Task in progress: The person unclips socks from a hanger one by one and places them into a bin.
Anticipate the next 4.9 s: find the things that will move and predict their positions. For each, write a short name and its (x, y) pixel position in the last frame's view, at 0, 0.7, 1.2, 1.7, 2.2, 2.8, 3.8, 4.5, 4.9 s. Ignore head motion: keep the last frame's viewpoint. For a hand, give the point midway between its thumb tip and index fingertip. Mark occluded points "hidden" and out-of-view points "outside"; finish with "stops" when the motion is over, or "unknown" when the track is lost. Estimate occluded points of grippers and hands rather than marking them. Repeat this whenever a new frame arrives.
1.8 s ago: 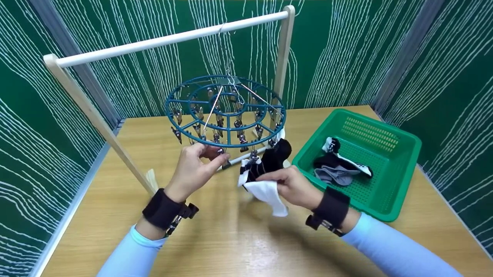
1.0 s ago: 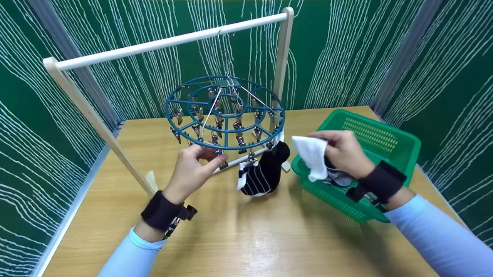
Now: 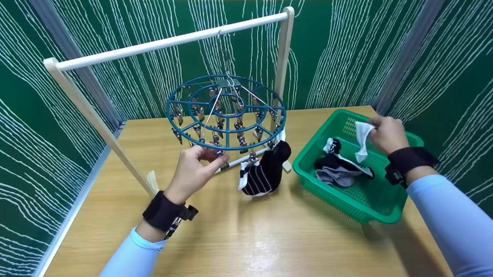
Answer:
white sock: (363, 138) (340, 150) (334, 161) (344, 162) stops
left hand: (236, 155) (235, 156) (234, 157) (234, 157) (235, 159) (231, 161) (221, 142) (206, 139) (229, 156)
right hand: (380, 124) (354, 148) (345, 157) (342, 147) (320, 122) (291, 119) (289, 120) (283, 129) (282, 129)

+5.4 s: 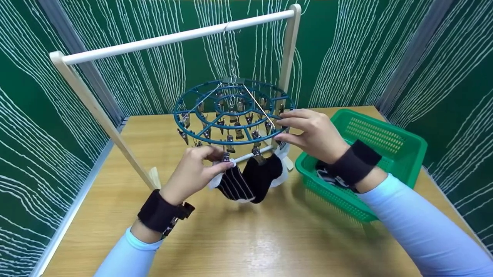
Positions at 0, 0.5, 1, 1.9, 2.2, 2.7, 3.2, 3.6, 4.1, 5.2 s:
black sock with white stripes: (234, 185) (234, 185) (234, 185) (235, 186) (233, 186) (232, 184) (239, 199) (250, 200) (275, 175) (348, 119)
right hand: (286, 129) (291, 133) (282, 166) (251, 185) (249, 191) (251, 190) (257, 188) (266, 182) (285, 161) (366, 106)

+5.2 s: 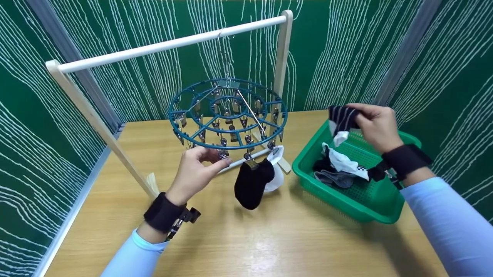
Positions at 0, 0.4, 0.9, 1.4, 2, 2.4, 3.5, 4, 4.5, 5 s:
black sock with white stripes: (342, 122) (352, 127) (341, 141) (325, 152) (332, 150) stops
left hand: (238, 158) (237, 158) (237, 159) (234, 160) (235, 159) (235, 159) (215, 149) (217, 143) (208, 142) (232, 159)
right hand: (360, 107) (372, 114) (359, 139) (345, 158) (342, 147) (323, 126) (293, 118) (292, 121) (287, 126) (287, 125)

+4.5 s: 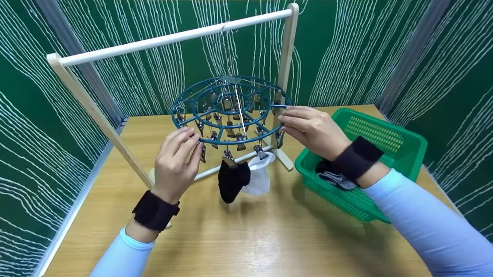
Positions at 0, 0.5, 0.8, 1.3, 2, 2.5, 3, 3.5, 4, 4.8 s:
plain black sock: (233, 180) (233, 180) (233, 180) (233, 180) (233, 180) (233, 180) (233, 180) (235, 182) (237, 181) (257, 201)
left hand: (210, 138) (234, 156) (241, 155) (246, 155) (244, 157) (243, 156) (241, 156) (240, 158) (238, 156) (236, 157)
right hand: (291, 123) (291, 122) (291, 123) (292, 123) (291, 127) (297, 133) (267, 182) (252, 187) (252, 182) (263, 188)

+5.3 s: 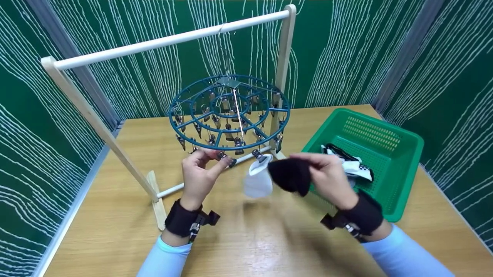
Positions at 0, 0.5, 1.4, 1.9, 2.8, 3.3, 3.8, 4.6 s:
plain black sock: (291, 175) (330, 140) (348, 144) (336, 150) hidden hidden hidden hidden
left hand: (235, 157) (238, 158) (242, 155) (241, 156) (227, 155) (230, 146) (212, 139) (241, 155)
right hand: (302, 159) (344, 126) (360, 131) (347, 151) (304, 117) (292, 119) (287, 123) (283, 126)

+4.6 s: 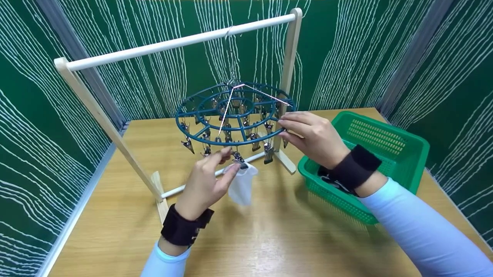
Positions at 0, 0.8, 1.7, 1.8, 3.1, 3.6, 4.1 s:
white sock: (242, 185) (242, 185) (239, 184) (239, 184) (262, 191) (288, 173) (329, 142)
right hand: (288, 128) (297, 142) (254, 183) (249, 184) (275, 179) (302, 162) (345, 130)

